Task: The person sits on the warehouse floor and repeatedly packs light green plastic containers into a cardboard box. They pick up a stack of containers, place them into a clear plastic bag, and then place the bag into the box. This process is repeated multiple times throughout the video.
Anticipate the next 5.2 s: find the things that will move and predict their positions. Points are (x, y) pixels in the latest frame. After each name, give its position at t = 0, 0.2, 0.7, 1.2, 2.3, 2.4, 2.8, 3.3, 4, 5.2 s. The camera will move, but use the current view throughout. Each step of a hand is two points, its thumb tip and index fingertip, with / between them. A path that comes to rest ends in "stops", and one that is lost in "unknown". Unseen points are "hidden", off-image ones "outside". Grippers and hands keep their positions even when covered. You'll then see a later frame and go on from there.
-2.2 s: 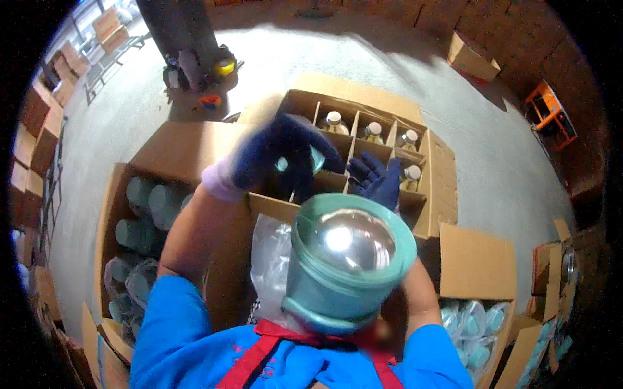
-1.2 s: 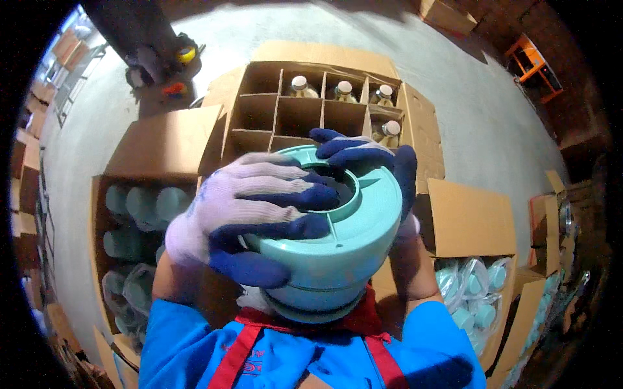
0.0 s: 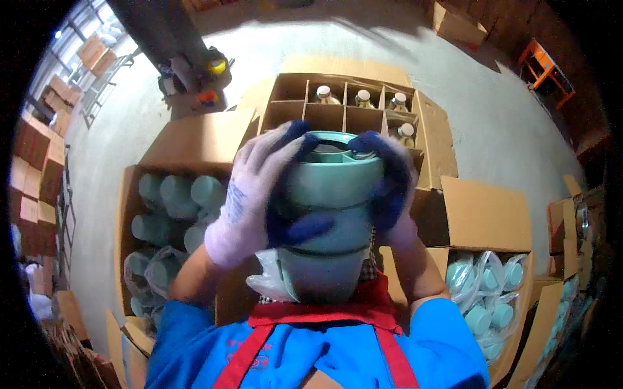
light green thermos body: (323, 238) (318, 240) (317, 248) (323, 233) (349, 283) (358, 293) (399, 288) (358, 244) (315, 217) (179, 243)
light green round base cap: (331, 167) (329, 177) (312, 177) (332, 163) (386, 296) (402, 310) (482, 276) (399, 186) (312, 151) hidden
clear plastic bag: (268, 277) (268, 277) (268, 277) (268, 277) (268, 277) (268, 277) (268, 277) (240, 187) (289, 157) (166, 237)
left hand: (324, 212)/(306, 139) (317, 206)/(315, 146) (313, 211)/(304, 162) (288, 154)/(298, 129) outside outside (329, 240)/(331, 208) (304, 72)/(313, 43) (254, 294)/(263, 287) (160, 243)/(159, 233)
right hand: (382, 171)/(362, 125) (386, 120)/(335, 124) (336, 174)/(341, 140) (394, 118)/(362, 114) (437, 329)/(414, 323) (451, 341)/(427, 329) (478, 275)/(480, 269) (338, 126)/(322, 133) (387, 249)/(380, 227) (183, 249)/(168, 252)

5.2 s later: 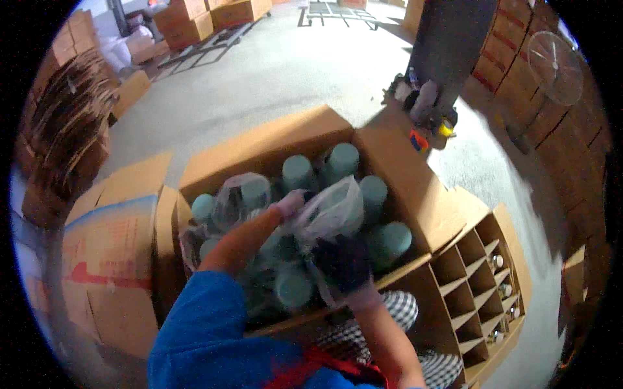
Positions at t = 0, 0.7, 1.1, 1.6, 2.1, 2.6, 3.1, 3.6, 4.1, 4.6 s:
clear plastic bag: (331, 214) (318, 222) stops
light green thermos body: (299, 175) (317, 176) (494, 189) (452, 380) (451, 375) (488, 350) (468, 374) (443, 352) (443, 352) (439, 373)
light green round base cap: hidden hidden hidden (499, 375) (494, 361) (512, 337) (525, 334) (501, 295) (498, 291) (503, 297)
clear plastic bag: hidden hidden hidden (544, 296) (399, 342) stops
silver glass thermos liner: (495, 336) (495, 336) (495, 336) (495, 336) (495, 336) (495, 336) (495, 336) (485, 342) (555, 325) (494, 367)
left hand: (310, 199)/(318, 191) (286, 173)/(285, 170) (392, 235)/(395, 206) (562, 283)/(564, 283) (485, 363)/(497, 347) (507, 371)/(517, 366) (520, 333)/(533, 331) (510, 271)/(502, 279) (544, 306)/(538, 307) (504, 379)/(524, 359)
right hand: (341, 252)/(330, 238) (427, 315)/(420, 300) (480, 309)/(474, 295) (521, 375)/(521, 360) (511, 367)/(498, 353) (515, 349)/(507, 339) (527, 344)/(524, 326) (484, 346)/(496, 339) (547, 359)/(550, 347) (517, 368)/(511, 343)

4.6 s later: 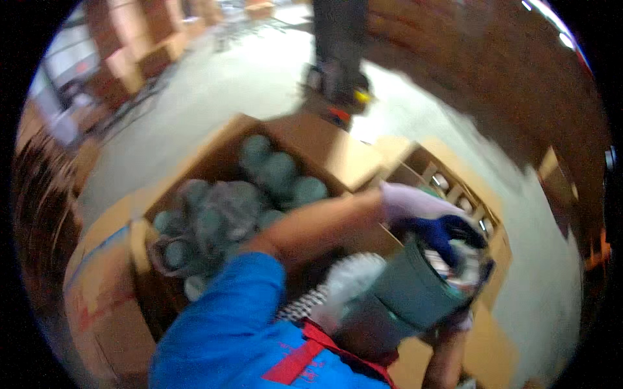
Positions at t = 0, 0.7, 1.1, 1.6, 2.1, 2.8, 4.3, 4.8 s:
light green thermos body: (404, 297) (424, 282) (424, 282) (424, 282) (410, 305) (395, 315) (395, 332) (416, 328)
light green round base cap: (442, 204) (454, 211) (512, 190) (527, 239) (464, 258) (446, 259) (453, 299) (464, 331)
left hand: (462, 266)/(484, 239) (456, 199)/(451, 182) (511, 225)/(518, 187) (472, 231)/(507, 224) (449, 276)/(472, 261) (425, 276)/(460, 251) (440, 316)/(458, 302) outside
right hand: (491, 257)/(467, 236) (473, 217)/(470, 211) (514, 211)/(508, 197) (535, 236)/(520, 220) (496, 244)/(470, 239) (441, 293)/(480, 254) (474, 290)/(470, 276) (465, 376)/(476, 351)

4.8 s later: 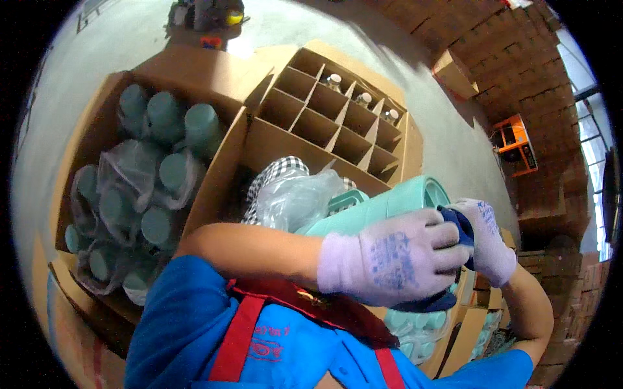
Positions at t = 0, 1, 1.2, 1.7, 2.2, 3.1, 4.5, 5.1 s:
light green thermos body: (375, 214) (373, 247) (378, 257) (377, 170) (337, 171) (103, 178) (109, 146) (109, 146)
light green round base cap: (430, 199) (448, 247) (451, 250) (378, 156) (348, 135) hidden hidden hidden
clear plastic bag: (297, 199) (297, 199) (286, 211) (390, 81) (348, 140) (105, 153) (107, 141) (107, 141)
light green thermos body: (133, 105) (133, 105) (133, 105) (133, 105) (133, 105) hidden (136, 104) (359, 164)
clear plastic bag: hidden hidden hidden hidden hidden hidden (136, 130) (378, 117)
left hand: (421, 293)/(437, 280) (432, 247)/(446, 221) (319, 171)/(316, 144) (364, 57)/(365, 52) (253, 238)/(262, 216) (77, 148)/(79, 127) (121, 124)/(122, 123) (299, 149)/(306, 111)
right hand: (448, 243)/(449, 215) (450, 250)/(447, 240) (451, 249)/(451, 257) (411, 127)/(408, 119) (367, 252)/(359, 236) (133, 123)/(110, 135) (314, 184)/(307, 179) (410, 122)/(394, 109)

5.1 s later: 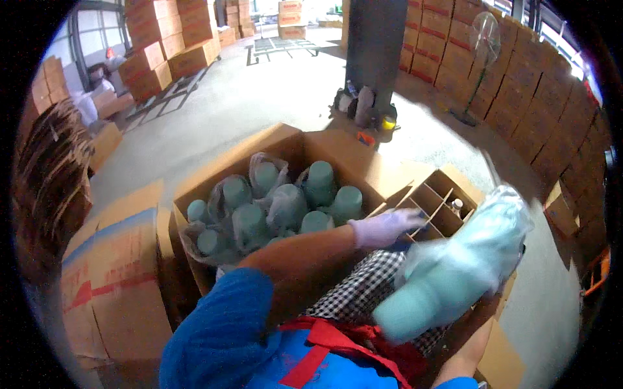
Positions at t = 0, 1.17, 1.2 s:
clear plastic bag: (477, 238) (452, 217) (452, 217)
left hand: (415, 244)/(428, 219) (485, 254)/(505, 243) (479, 250)/(495, 238)

